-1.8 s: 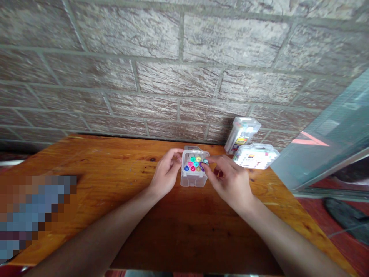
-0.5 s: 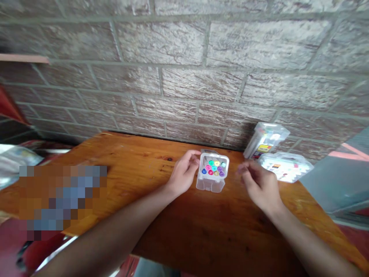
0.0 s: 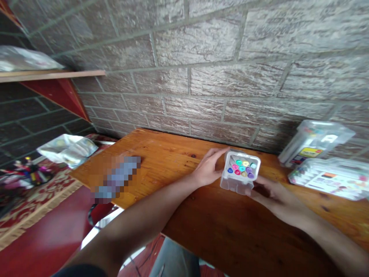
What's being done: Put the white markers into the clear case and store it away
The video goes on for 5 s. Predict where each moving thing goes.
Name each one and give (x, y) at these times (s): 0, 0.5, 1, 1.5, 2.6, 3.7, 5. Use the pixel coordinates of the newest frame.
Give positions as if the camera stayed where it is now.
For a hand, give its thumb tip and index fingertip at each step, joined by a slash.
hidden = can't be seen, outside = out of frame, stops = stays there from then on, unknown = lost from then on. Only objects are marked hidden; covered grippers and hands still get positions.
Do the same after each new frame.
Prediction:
clear plastic marker case with yellow label: (239, 171) (241, 175) (239, 180) (237, 172) (237, 167) (247, 177) (256, 201)
left hand: (226, 169)/(232, 148) (230, 177)/(237, 154) (233, 193)/(243, 162) (230, 184)/(235, 157) (228, 177)/(231, 152) (228, 180)/(237, 159) (257, 189)/(251, 161)
right hand: (245, 193)/(238, 181) (256, 186)/(247, 189) (263, 192)/(259, 198) (282, 171)/(261, 175) (292, 172)/(272, 166) (268, 172)/(250, 168) (268, 165)/(253, 155)

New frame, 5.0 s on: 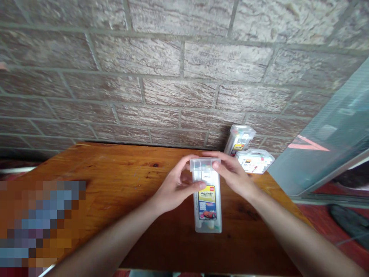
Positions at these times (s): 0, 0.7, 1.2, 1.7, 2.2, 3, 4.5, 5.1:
clear plastic marker case with yellow label: (206, 195) (207, 197) (208, 197) (208, 201) (208, 202) (214, 201) (214, 201) (219, 191)
left hand: (206, 184)/(201, 162) (206, 186)/(201, 163) (208, 189)/(202, 163) (209, 191)/(203, 164) (207, 193)/(202, 164) (211, 209)/(209, 171) (218, 192)/(212, 169) (224, 184)/(218, 168)
right hand: (211, 163)/(202, 156) (211, 186)/(211, 164) (211, 188)/(213, 165) (209, 189)/(213, 164) (213, 188)/(220, 171) unknown

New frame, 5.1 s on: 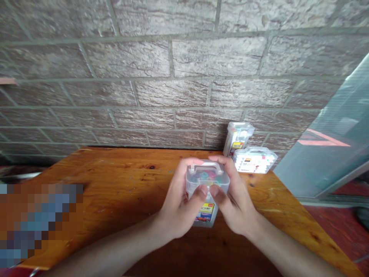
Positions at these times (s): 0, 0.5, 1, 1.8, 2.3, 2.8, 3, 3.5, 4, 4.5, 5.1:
clear plastic marker case with yellow label: (206, 192) (208, 186) (208, 183) (210, 191) (210, 193) (210, 187) stops
left hand: (209, 185)/(205, 168) (212, 186)/(206, 167) (209, 198)/(205, 169) (216, 213)/(208, 180) (215, 211)/(206, 179) (217, 206)/(207, 176) (215, 191)/(207, 171) (214, 183)/(210, 162) (210, 186)/(209, 158) (212, 184)/(207, 160) (210, 187)/(209, 158)
right hand: (209, 187)/(210, 163) (209, 182)/(212, 163) (210, 197)/(214, 163) (215, 211)/(215, 169) (216, 212)/(215, 170) (207, 202)/(213, 167) (210, 191)/(215, 161) (211, 182)/(215, 157) (212, 182)/(217, 154) (210, 182)/(215, 157) (209, 183)/(214, 156)

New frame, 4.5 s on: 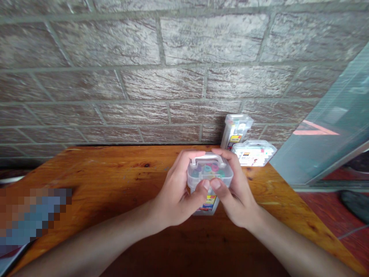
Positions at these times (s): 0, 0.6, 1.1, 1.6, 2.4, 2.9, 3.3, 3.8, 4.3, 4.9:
clear plastic marker case with yellow label: (208, 184) (208, 184) (208, 185) (207, 184) (207, 183) (208, 185) (205, 183) (204, 182) (202, 183) (190, 160)
left hand: (210, 184)/(205, 157) (209, 187)/(207, 155) (210, 183)/(206, 155) (209, 184)/(206, 154) (209, 190)/(206, 154) (209, 183)/(204, 156) (206, 182)/(197, 143) (201, 174)/(190, 139) (202, 180)/(202, 167) (184, 160)/(189, 151)
right hand: (209, 181)/(213, 153) (207, 182)/(212, 153) (207, 181)/(212, 153) (209, 182)/(212, 151) (207, 187)/(211, 147) (210, 180)/(211, 154) (204, 181)/(213, 144) (203, 176)/(214, 140) (211, 172)/(210, 142) (198, 184)/(191, 172)

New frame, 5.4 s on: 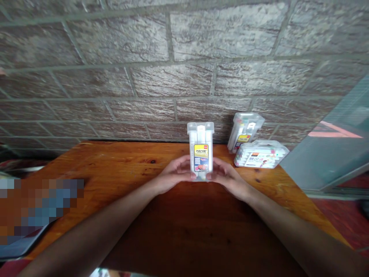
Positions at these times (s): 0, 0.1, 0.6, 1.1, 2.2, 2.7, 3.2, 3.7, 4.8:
clear plastic marker case with yellow label: (201, 152) (201, 152) (203, 154) (203, 154) (203, 155) (204, 154) (207, 158) (203, 162) (199, 155)
left hand: (198, 178)/(201, 160) (198, 179)/(201, 161) (198, 182)/(202, 161) (198, 181)/(201, 161) (198, 184)/(200, 160) (202, 183)/(201, 162) (200, 172)/(203, 164) (200, 185)/(202, 164) (196, 172)/(199, 158)
right hand: (205, 176)/(201, 163) (205, 177)/(201, 163) (205, 176)/(200, 164) (206, 176)/(199, 164) (203, 178)/(201, 164) (202, 177)/(203, 160) (201, 177)/(205, 161) (203, 184)/(200, 159) (204, 179)/(201, 156)

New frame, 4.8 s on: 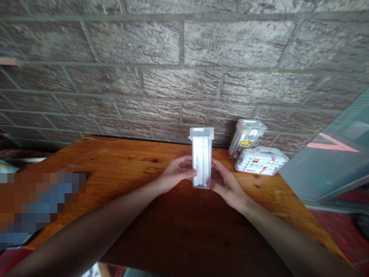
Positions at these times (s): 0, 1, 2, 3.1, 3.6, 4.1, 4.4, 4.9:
left hand: (198, 174)/(201, 161) (196, 168)/(198, 160) (199, 172)/(201, 162) (197, 169)/(200, 159) (196, 169)/(197, 155) (198, 178)/(200, 154) (198, 178)/(198, 152) (195, 166)/(198, 153)
right hand: (206, 181)/(204, 159) (208, 176)/(207, 154) (199, 187)/(202, 163) (201, 182)/(202, 166) (202, 185)/(202, 163) (207, 181)/(203, 162) (210, 177)/(203, 162) (210, 168)/(205, 161)

